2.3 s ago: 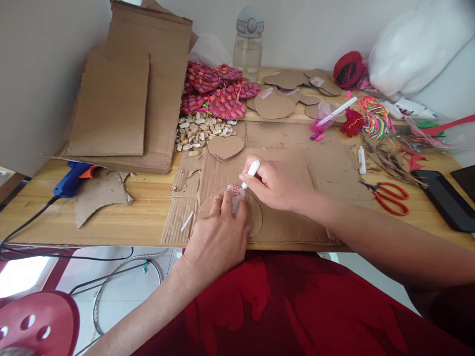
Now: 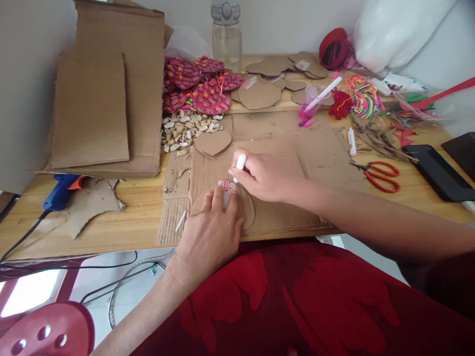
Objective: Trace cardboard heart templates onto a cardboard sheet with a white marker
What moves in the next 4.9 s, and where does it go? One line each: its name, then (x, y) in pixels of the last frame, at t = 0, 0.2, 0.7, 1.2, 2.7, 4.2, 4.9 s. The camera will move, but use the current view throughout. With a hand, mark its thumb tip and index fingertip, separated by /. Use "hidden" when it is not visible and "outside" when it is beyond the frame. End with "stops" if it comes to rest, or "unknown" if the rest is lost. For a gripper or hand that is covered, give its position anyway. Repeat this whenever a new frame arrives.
white marker: (239, 166) (229, 164) (263, 188) (269, 195) (268, 204) (252, 175) (244, 169)
right hand: (232, 171)/(237, 174) (223, 167)/(226, 170) (251, 192)/(259, 196) (256, 197)/(265, 202) (256, 208)/(265, 213) (244, 181)/(250, 183) (235, 175)/(238, 177)

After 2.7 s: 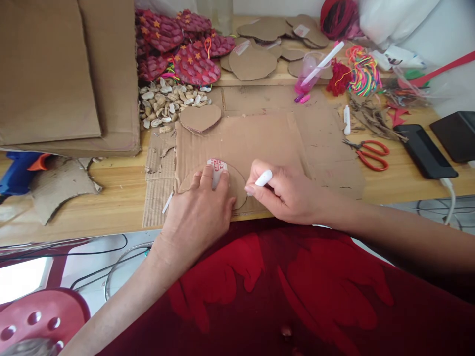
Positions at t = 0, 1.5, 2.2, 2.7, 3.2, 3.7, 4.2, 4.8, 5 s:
white marker: (260, 181) (243, 150) (235, 145) (262, 199) (259, 199) (264, 187) (258, 199) (265, 184) (271, 174)
right hand: (247, 185)/(257, 190) (234, 157)/(241, 160) (224, 151)/(228, 154) (248, 202)/(255, 206) (246, 204)/(254, 208) (250, 194)/(257, 200) (246, 205)/(254, 207) (253, 187)/(261, 195) (259, 178)/(260, 185)

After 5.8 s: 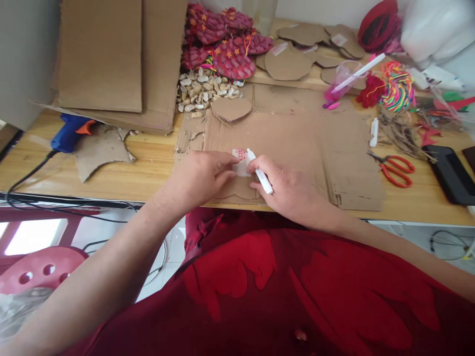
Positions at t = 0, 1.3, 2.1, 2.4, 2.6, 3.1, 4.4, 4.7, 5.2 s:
white marker: (260, 172) (292, 193) (273, 201) (285, 197) (284, 199) (270, 201) (260, 203) (252, 195) (248, 207)
left hand: (230, 171)/(238, 165) (242, 180)/(249, 173) stops
right hand: (256, 182)/(247, 170) (278, 196)/(275, 198) (258, 205)/(262, 207) (269, 202)/(271, 202) (267, 204)/(270, 205) (254, 206)/(259, 206) (243, 207)/(252, 211) (236, 201)/(242, 203) (234, 209)/(240, 211)

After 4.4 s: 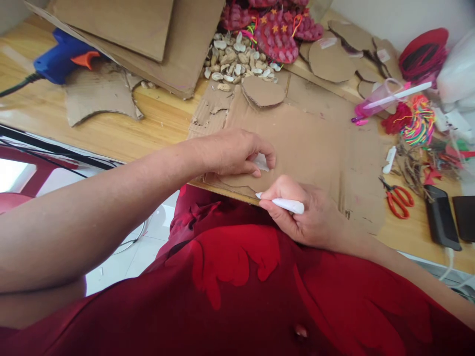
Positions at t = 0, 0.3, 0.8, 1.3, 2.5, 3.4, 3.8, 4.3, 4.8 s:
white marker: (282, 203) (274, 192) (267, 204) (270, 189) (287, 193) (268, 197) (263, 198) (261, 194) (246, 192)
right hand: (262, 202)/(270, 209) (255, 194)/(259, 198) (250, 202)/(256, 206) (254, 190)/(260, 196) (266, 195)/(270, 197) (249, 200)/(254, 203) (246, 200)/(253, 206) (245, 197)/(251, 201) (226, 195)/(236, 201)

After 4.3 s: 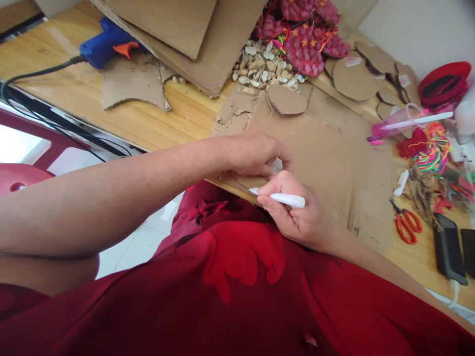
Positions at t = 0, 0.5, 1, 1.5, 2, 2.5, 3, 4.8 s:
white marker: (280, 198) (266, 194) (252, 190) (246, 192) (257, 203) (271, 208) (279, 202) (301, 172)
left hand: (268, 170)/(283, 174) (270, 172)/(283, 174) (271, 174)/(284, 175) (271, 174)/(287, 174) (272, 178)/(287, 173) stops
right hand: (263, 199)/(269, 204) (246, 195)/(254, 201) (235, 190)/(243, 198) (235, 193)/(237, 199) (239, 201)/(243, 207) (253, 206)/(257, 211) (259, 202)/(266, 208) (282, 195)/(291, 175)

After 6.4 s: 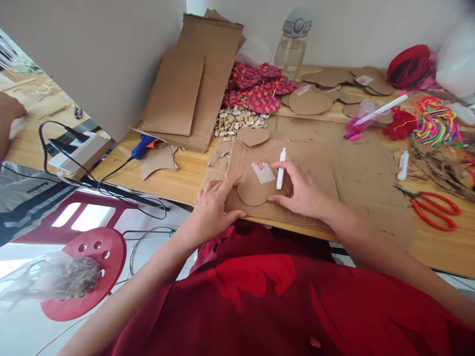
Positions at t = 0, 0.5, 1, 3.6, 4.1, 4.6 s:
white marker: (281, 169) (296, 161) (322, 162) (360, 137) (350, 101) (354, 148)
cardboard heart template with red and white label: (260, 184) (268, 175) (281, 167) (313, 138) (310, 98) (308, 97)
left hand: (241, 211)/(241, 175) (217, 207)/(210, 184) (222, 209)/(215, 187) unknown
right hand: (270, 196)/(273, 167) (272, 193)/(284, 158) (300, 166)/(312, 156) (337, 133)/(353, 129) (328, 101)/(345, 91) (335, 158)/(342, 149)

